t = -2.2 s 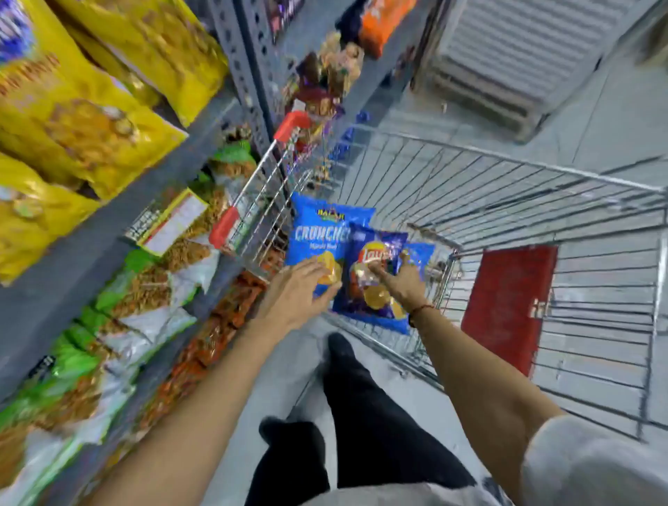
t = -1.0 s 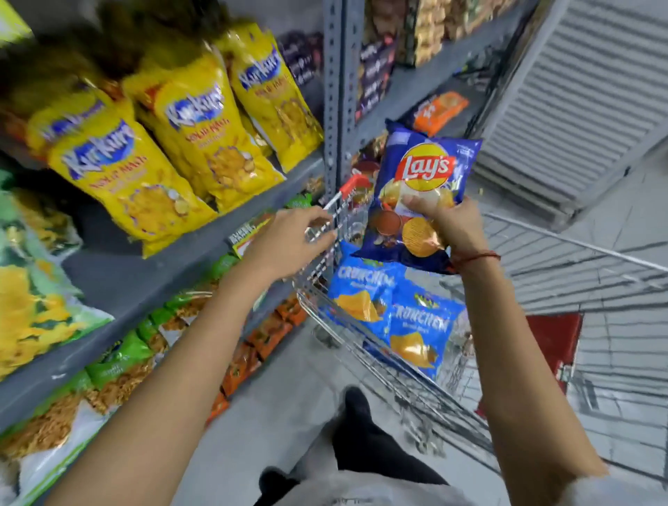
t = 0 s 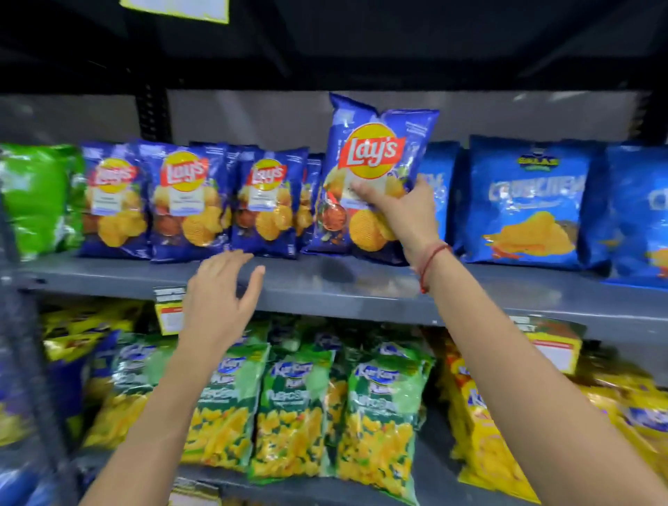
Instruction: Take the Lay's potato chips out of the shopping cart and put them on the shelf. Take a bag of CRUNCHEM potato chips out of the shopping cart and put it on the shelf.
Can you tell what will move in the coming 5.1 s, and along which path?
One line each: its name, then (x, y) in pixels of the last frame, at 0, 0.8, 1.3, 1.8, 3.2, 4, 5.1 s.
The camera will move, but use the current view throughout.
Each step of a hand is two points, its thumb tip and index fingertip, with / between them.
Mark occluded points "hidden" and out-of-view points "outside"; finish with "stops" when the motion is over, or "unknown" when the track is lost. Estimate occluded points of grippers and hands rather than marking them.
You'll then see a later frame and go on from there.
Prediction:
dark blue Lay's chips bag: (367, 183) (280, 217) (278, 211) stops
blue Balaji Crunchem chips bag: outside outside outside outside outside outside (535, 216)
left hand: (260, 270)/(249, 262) (250, 284)/(244, 278) (379, 319)/(379, 314) outside outside outside (529, 208)/(492, 200)
right hand: (350, 186)/(377, 172) (270, 216)/(316, 201) (426, 290)/(447, 274) outside outside outside (563, 215)/(580, 207)

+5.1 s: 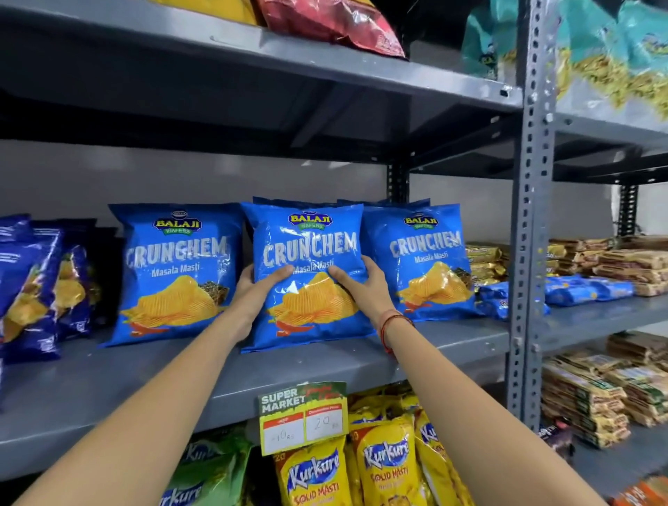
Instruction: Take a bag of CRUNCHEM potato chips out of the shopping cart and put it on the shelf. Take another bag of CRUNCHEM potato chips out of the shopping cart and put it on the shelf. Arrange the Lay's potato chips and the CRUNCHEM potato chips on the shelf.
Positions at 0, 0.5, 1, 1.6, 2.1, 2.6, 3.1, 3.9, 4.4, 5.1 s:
dark blue Lay's chips bag: (10, 287) (10, 287) (10, 287) (10, 287) (10, 287) (10, 287) (10, 287) (10, 287) (10, 287) outside
blue Balaji Crunchem chips bag: outside outside outside outside outside outside (526, 377) (164, 273) (164, 286) (170, 288)
left hand: (294, 268)/(270, 261) (353, 290)/(334, 259) outside outside outside outside (499, 424)/(455, 362) (151, 297)/(133, 271) (130, 315)/(78, 271) outside
right hand: (328, 270)/(345, 260) (417, 288)/(425, 282) outside outside outside outside (527, 413)/(551, 382) (170, 280)/(210, 257) (172, 280)/(243, 241) outside

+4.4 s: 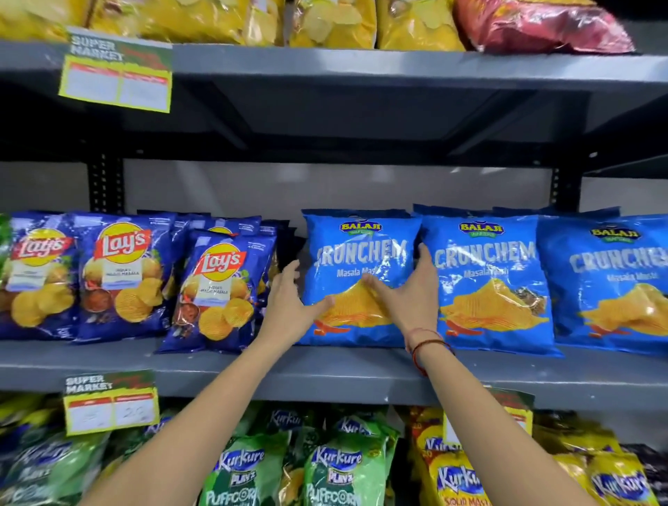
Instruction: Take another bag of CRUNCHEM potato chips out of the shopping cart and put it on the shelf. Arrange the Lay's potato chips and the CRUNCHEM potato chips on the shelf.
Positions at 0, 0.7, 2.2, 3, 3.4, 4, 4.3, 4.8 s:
dark blue Lay's chips bag: (217, 292) (214, 291) (205, 280) (203, 295) (202, 293) (221, 276) (217, 273) (213, 284)
left hand: (335, 298)/(298, 260) (144, 349)/(130, 342) (136, 360)/(130, 357) (181, 304)/(171, 287) (177, 312)/(170, 280) (201, 326)/(179, 285) (191, 335)/(177, 299) (297, 278)/(282, 248)
right hand: (364, 273)/(417, 245) (199, 314)/(231, 290) (195, 310)/(248, 279) (239, 279)/(279, 256) (209, 325)/(251, 296) (220, 329)/(250, 285) (214, 325)/(253, 285) (355, 256)/(381, 242)

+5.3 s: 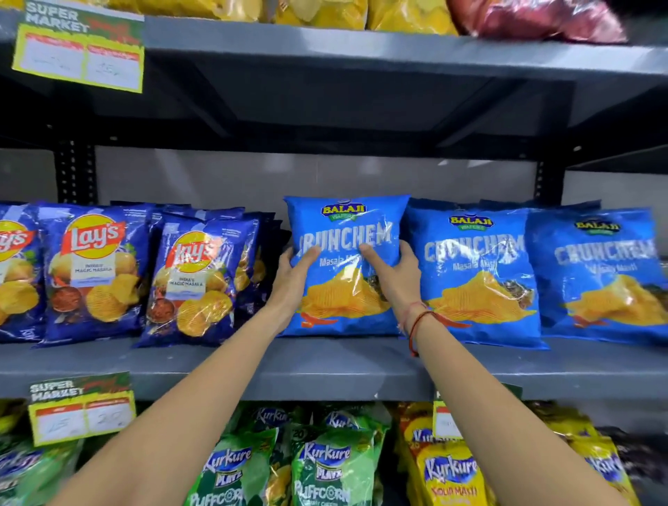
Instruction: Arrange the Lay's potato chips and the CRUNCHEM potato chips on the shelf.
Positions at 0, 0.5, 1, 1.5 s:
left hand: (317, 246)/(297, 247) (307, 249)/(287, 243) (453, 253)/(433, 226) (454, 251)/(412, 251)
right hand: (360, 244)/(378, 242) (362, 250)/(389, 241) (486, 231)/(514, 220) (498, 255)/(499, 251)

